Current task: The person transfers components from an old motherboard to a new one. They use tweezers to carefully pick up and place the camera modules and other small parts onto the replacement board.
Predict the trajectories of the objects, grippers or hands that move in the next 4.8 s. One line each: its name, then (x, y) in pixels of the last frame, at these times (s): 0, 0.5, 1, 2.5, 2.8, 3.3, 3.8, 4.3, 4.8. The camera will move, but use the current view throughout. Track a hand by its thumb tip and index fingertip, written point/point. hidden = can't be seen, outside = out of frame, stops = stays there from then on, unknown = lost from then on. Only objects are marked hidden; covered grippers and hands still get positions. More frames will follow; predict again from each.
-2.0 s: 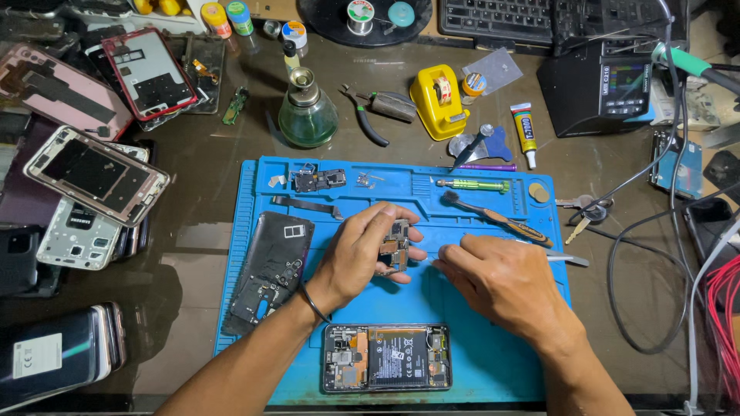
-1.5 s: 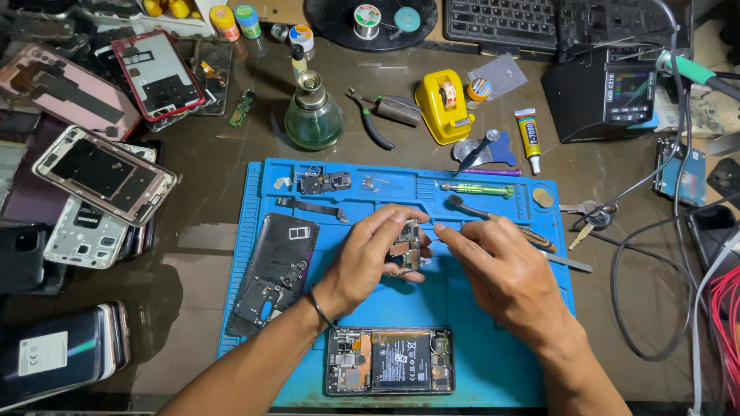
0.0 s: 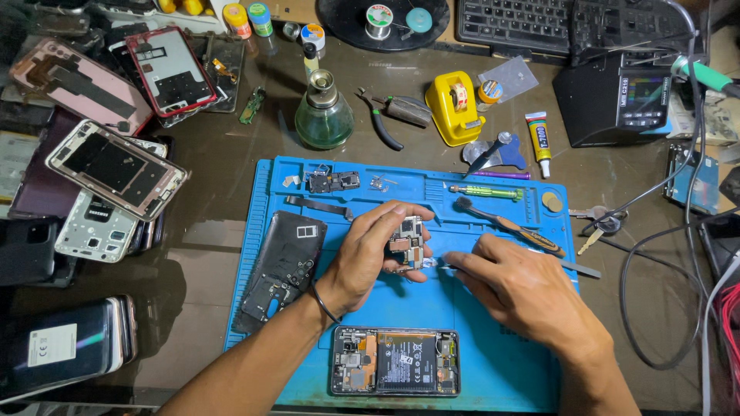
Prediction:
phone motherboard: (407, 243) (410, 247) (416, 248) (418, 253) (416, 252) (410, 232) (415, 248) (423, 245) (423, 247)
silver craft knife: (451, 265) (464, 258) (444, 240) (446, 243) (446, 244) (451, 241) (481, 245) stops
left hand: (406, 208)/(432, 219) (407, 210)/(434, 220) (415, 216)/(443, 220) (418, 220)/(449, 223) (415, 220)/(444, 225) (427, 245)/(428, 223) (422, 267)/(425, 229) (419, 263)/(442, 214) (418, 259)/(432, 226)
right hand: (461, 277)/(449, 257) (458, 269)/(452, 253) (457, 249)/(442, 234) (457, 249)/(440, 235) (458, 247)/(446, 236) (464, 252)/(456, 238) (470, 244)/(444, 245) (469, 242)/(447, 240) (459, 245)/(446, 241)

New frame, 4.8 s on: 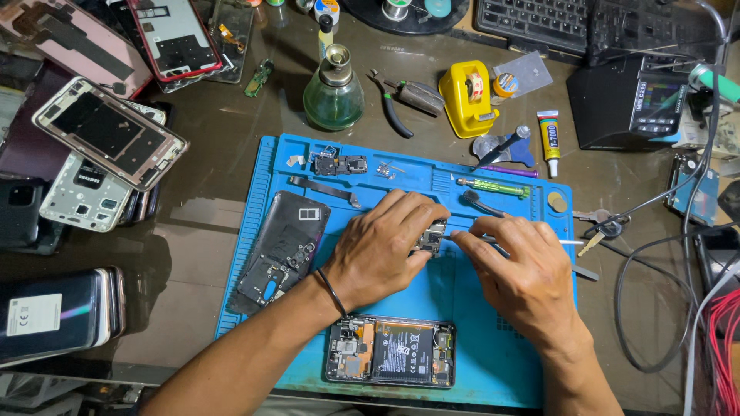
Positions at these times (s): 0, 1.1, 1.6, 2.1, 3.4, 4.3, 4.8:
phone motherboard: (431, 238) (431, 238) (431, 238) (432, 237) (452, 235) (464, 222) (454, 192)
silver craft knife: (491, 239) (491, 242) (491, 243) (488, 245) (504, 257) (523, 246) (708, 349)
left hand: (425, 250)/(443, 218) (426, 252)/(444, 216) (427, 252)/(444, 216) (428, 253)/(445, 216) (457, 270)/(459, 184) (441, 225)/(445, 218) (432, 209)/(436, 201)
right hand: (470, 239)/(457, 234) (472, 244)/(455, 241) (470, 245)/(455, 240) (470, 244)/(455, 241) (473, 247)/(473, 261) (496, 229)/(486, 249) (526, 324)/(539, 326)

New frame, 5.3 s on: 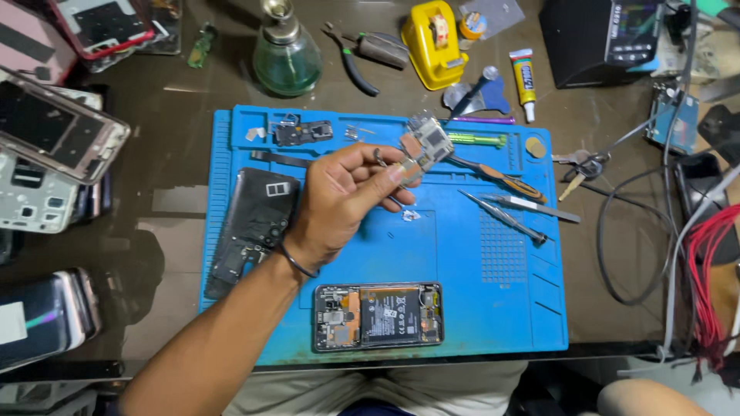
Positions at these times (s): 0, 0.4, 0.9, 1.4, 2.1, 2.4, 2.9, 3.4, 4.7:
phone motherboard: (421, 147) (422, 153) (443, 212) (435, 224) (433, 209) (418, 177) (414, 164) (413, 164) (424, 187)
silver craft knife: (602, 254) (549, 232) (503, 213) (496, 219) (499, 212) (506, 208) (457, 223) (460, 224) (471, 225)
left hand: (401, 168)/(402, 156) (431, 187)/(423, 166) (415, 201)/(442, 188) (419, 196)/(445, 180) (436, 196)/(442, 166) (410, 171)/(414, 142) (400, 168)/(399, 130) (410, 175)/(395, 130) (439, 199)/(429, 165)
right hand: (515, 339)/(513, 305) (468, 202)/(468, 185) (486, 211)/(471, 177) (463, 229)/(466, 217) (466, 218)/(478, 205) (473, 208)/(478, 210) (456, 226)/(458, 223) (453, 225)/(447, 212) (449, 215)/(459, 211)

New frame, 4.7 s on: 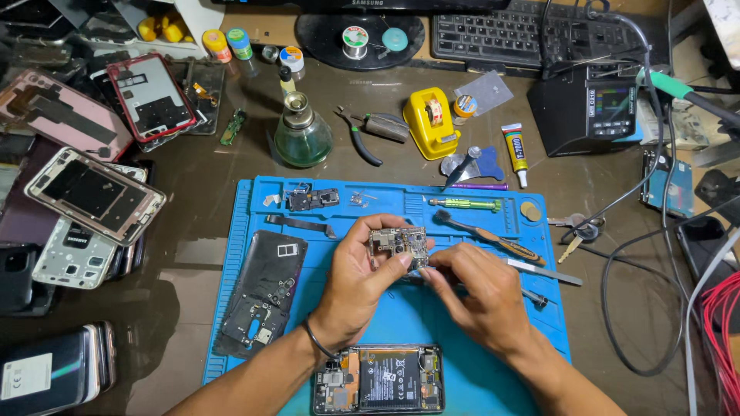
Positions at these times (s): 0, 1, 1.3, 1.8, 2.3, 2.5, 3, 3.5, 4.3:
phone motherboard: (399, 246) (418, 251) (411, 253) (354, 222) (336, 221) (335, 223) (329, 226) (360, 237) (389, 238)
black-handled cutting pliers: (357, 135) (357, 135) (357, 135) (357, 135) (355, 114) (352, 114) (356, 94) (462, 234) (526, 264)
left hand: (412, 257)/(403, 225) (385, 235)/(411, 206) (377, 226)/(426, 220) (313, 200)/(369, 189) (289, 194)/(353, 195) (289, 193)/(353, 202) (290, 194)/(351, 212) (311, 203)/(379, 220) (355, 214)/(411, 216)
right hand: (424, 272)/(433, 268) (453, 262)/(449, 278) (443, 270)/(444, 285) (427, 264)/(420, 261) (359, 127)/(373, 116) (349, 130)/(360, 105) (352, 56)/(371, 54) (486, 219)/(473, 200) (488, 281)/(483, 258)

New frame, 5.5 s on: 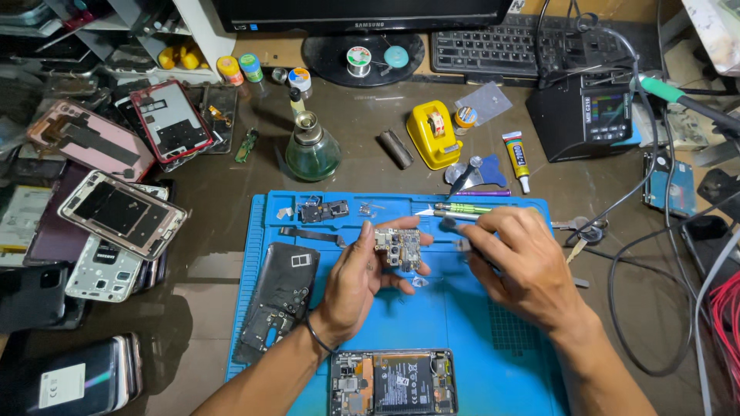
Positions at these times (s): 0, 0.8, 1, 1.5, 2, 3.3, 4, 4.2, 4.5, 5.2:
phone motherboard: (398, 247) (418, 264) (418, 265) (421, 267) (422, 268) (424, 272) (419, 270) (414, 264) stops
black-handled cutting pliers: (476, 248) (463, 257) (463, 258) (464, 257) (465, 257) (462, 262) (462, 263) (480, 249) (509, 246) (455, 257)
left hand: (366, 223)/(416, 219) (392, 240)/(439, 244) (392, 241)/(439, 244) (397, 245)/(441, 244) (398, 245)/(443, 245) (402, 246)/(445, 250) (397, 244)/(441, 247) (389, 244)/(435, 241) (385, 243)/(433, 238) (387, 237)/(434, 245)
right hand: (469, 247)/(465, 236) (463, 252)/(469, 249) (463, 251)/(470, 251) (468, 250)/(472, 252) (466, 250)/(473, 254) (458, 248)/(480, 266) (461, 247)/(484, 267) (476, 243)/(479, 234) (485, 240)/(467, 223) (452, 265)/(459, 244)

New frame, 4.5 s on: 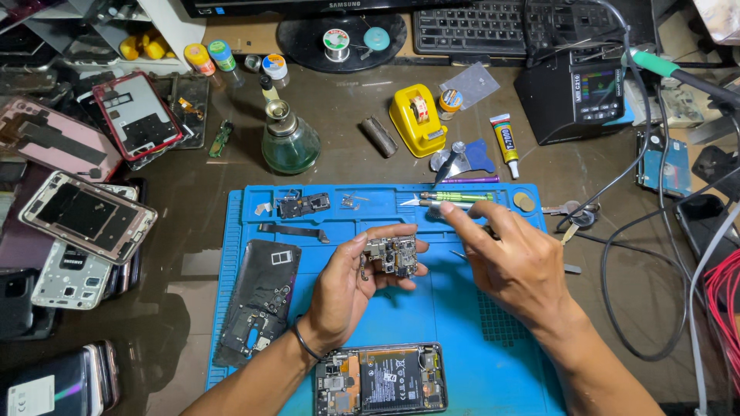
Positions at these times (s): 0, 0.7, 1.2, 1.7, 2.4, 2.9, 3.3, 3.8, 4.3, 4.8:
phone motherboard: (391, 255) (394, 259) (396, 262) (397, 263) (399, 267) stops
black-handled cutting pliers: (491, 235) (436, 249) (433, 251) (431, 252) (429, 254) (428, 258) (430, 259) stops
left hand: (363, 236)/(415, 228) (366, 230)/(417, 236) (373, 233)/(417, 235) (374, 235)/(418, 235) (376, 240)/(421, 238) (373, 242)/(424, 248) stops
right hand: (469, 229)/(449, 212) (435, 256)/(441, 234) (426, 259)/(434, 234) (426, 257)/(434, 237) (425, 258)/(435, 240) (423, 259)/(440, 245) (426, 264)/(445, 248) (424, 262)/(444, 248) (432, 257)/(450, 253) (438, 256)/(451, 250)

